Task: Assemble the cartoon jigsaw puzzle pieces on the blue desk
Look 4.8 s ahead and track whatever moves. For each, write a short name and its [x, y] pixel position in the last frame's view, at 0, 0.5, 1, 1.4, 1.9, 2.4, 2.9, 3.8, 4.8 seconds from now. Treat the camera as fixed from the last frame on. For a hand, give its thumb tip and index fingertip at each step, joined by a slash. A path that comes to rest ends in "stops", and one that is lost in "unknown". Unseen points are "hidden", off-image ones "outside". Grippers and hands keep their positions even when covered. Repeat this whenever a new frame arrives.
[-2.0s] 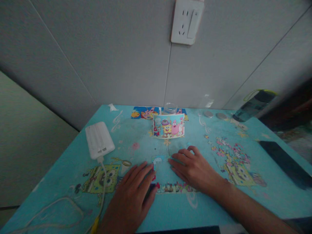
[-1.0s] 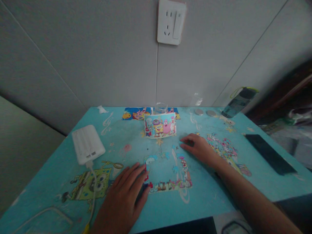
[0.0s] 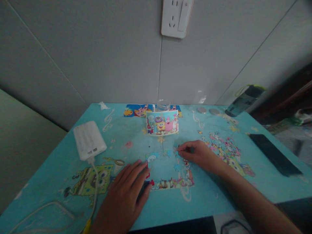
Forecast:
sky blue puzzle piece: [177, 168] [177, 168] [177, 168] [177, 168] [177, 168] [177, 168] [177, 168] [178, 167] [175, 161]
right hand: [181, 153]/[177, 153] [180, 155]/[177, 150] [180, 151]/[178, 152] [184, 148]/[178, 147] [183, 152]/[178, 151] [184, 154]/[179, 153] [181, 156]/[176, 151] [179, 172]/[177, 168] [179, 167]/[171, 161]

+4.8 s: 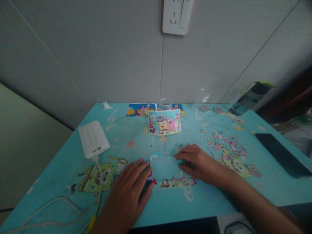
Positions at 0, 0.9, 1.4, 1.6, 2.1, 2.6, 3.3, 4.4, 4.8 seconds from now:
sky blue puzzle piece: [177, 161] [173, 152] [174, 153] [173, 153] [174, 153] [175, 153] [175, 152] hidden hidden
sky blue puzzle piece: [171, 152] [171, 152] [171, 152] [171, 152] [171, 152] [171, 152] [171, 152] [171, 152] [160, 154]
right hand: [181, 166]/[173, 160] [178, 155]/[173, 149] [177, 156]/[173, 155] [177, 156]/[172, 152] [178, 155]/[173, 153] [179, 155]/[175, 155] [185, 156]/[183, 151] [180, 145]/[173, 144] [163, 156]/[157, 153]

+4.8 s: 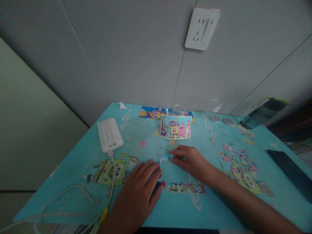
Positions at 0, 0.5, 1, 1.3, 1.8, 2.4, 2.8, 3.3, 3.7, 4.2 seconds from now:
right hand: [173, 159]/[167, 155] [172, 161]/[170, 157] [174, 162]/[171, 160] [180, 159]/[178, 152] [179, 161]/[177, 157] [176, 161]/[175, 158] [183, 160]/[177, 158] [200, 182]/[194, 165] [202, 186]/[195, 170] [203, 189]/[197, 170]

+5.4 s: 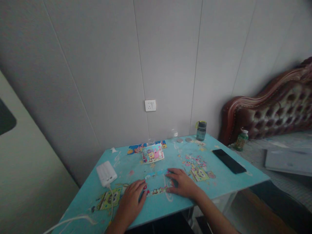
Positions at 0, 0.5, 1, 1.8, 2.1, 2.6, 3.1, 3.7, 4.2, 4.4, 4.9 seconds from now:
left hand: [145, 190]/[148, 183] [146, 190]/[148, 183] [145, 189]/[148, 183] [142, 190]/[148, 184] [143, 190]/[148, 184] [144, 190]/[148, 184] [144, 190]/[147, 184] [143, 190]/[147, 183] [111, 193]/[115, 179] [115, 205]/[126, 185] [106, 202]/[123, 174]
right hand: [168, 192]/[166, 174] [168, 192]/[165, 176] [170, 183]/[167, 175] [171, 181]/[168, 176] [171, 180]/[168, 177] [171, 181]/[168, 177] [171, 181]/[168, 177] [172, 180]/[168, 178] [192, 176]/[184, 163] [157, 211]/[151, 183] [170, 185]/[151, 173]

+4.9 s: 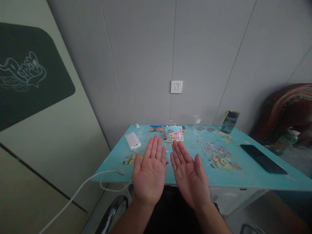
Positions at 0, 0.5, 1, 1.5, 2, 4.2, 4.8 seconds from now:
left hand: [141, 152]/[154, 137] [145, 157]/[160, 141] [174, 173]/[175, 154] [183, 178]/[187, 161] [195, 183]/[200, 180] [163, 167]/[166, 158] [165, 165]/[166, 155]
right hand: [199, 155]/[179, 141] [200, 153]/[181, 141] [186, 161]/[173, 148] [175, 169]/[178, 149] [174, 166]/[169, 172] [205, 147]/[205, 146] [205, 146]/[203, 145]

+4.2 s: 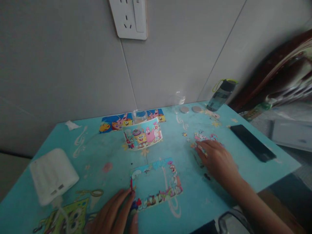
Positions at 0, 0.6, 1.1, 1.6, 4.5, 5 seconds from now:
left hand: [133, 211]/[135, 194] [135, 212]/[134, 192] [135, 207]/[131, 184] [134, 204]/[137, 183] unknown
right hand: [197, 149]/[195, 145] [194, 146]/[191, 141] [197, 151]/[188, 143] [179, 185]/[166, 169] [208, 140]/[207, 139] [206, 139]/[208, 140]

